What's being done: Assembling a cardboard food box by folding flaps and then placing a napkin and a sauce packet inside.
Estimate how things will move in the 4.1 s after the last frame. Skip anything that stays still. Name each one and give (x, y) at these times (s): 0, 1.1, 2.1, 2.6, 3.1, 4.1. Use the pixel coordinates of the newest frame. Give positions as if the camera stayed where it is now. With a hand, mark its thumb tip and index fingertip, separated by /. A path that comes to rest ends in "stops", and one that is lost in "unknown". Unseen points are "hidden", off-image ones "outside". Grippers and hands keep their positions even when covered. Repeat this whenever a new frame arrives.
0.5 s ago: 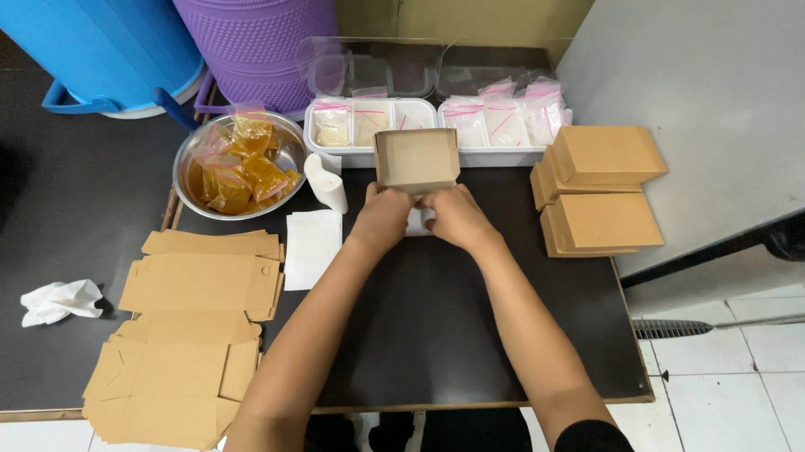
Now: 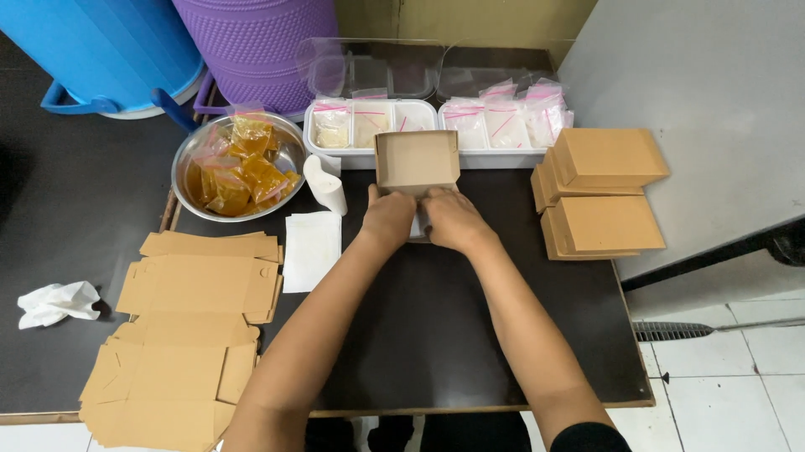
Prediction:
small zip bag of white powder: (332, 126) (331, 122) (361, 147) (412, 199) (411, 210) (385, 209)
left hand: (394, 218)/(402, 224) (320, 115)/(322, 104) (361, 121)/(359, 114) (397, 186)/(398, 178) (396, 197)/(396, 186) (377, 213)/(382, 189)
right hand: (431, 232)/(427, 213) (340, 107)/(336, 95) (367, 128)/(366, 115) (419, 193)/(416, 177) (415, 224)/(410, 199) (396, 209)/(394, 201)

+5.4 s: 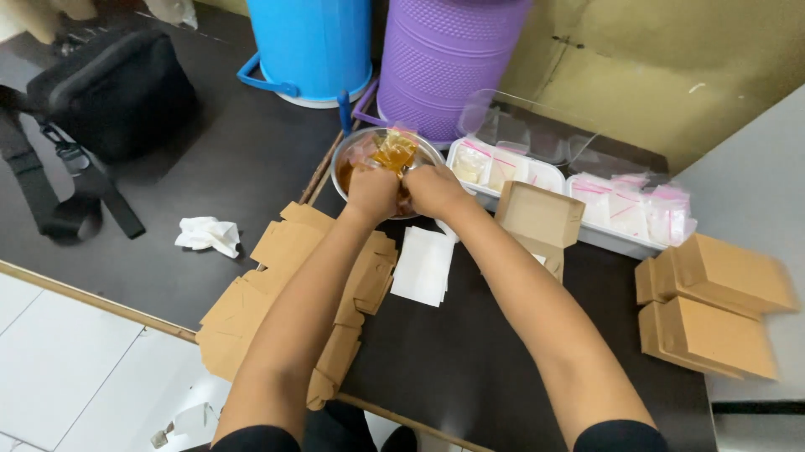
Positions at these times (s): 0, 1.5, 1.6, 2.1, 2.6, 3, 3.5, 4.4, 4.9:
orange sauce packet: (404, 195) (534, 239) (538, 243) (536, 251) (530, 266) (526, 265) (537, 269) stops
left hand: (392, 194)/(394, 195) (540, 218)/(540, 219) (545, 222)/(545, 223) (541, 239)/(538, 238) (523, 254)/(521, 247) (513, 247)/(517, 248) (540, 250)/(540, 240) (587, 198)/(580, 190) (595, 194)/(601, 197)
right hand: (415, 199)/(412, 198) (553, 225)/(555, 224) (563, 230)/(563, 230) (562, 247)/(565, 244) (553, 260)/(555, 255) (560, 257)/(557, 250) (568, 260)/(570, 262) (599, 215)/(595, 206) (621, 212)/(624, 205)

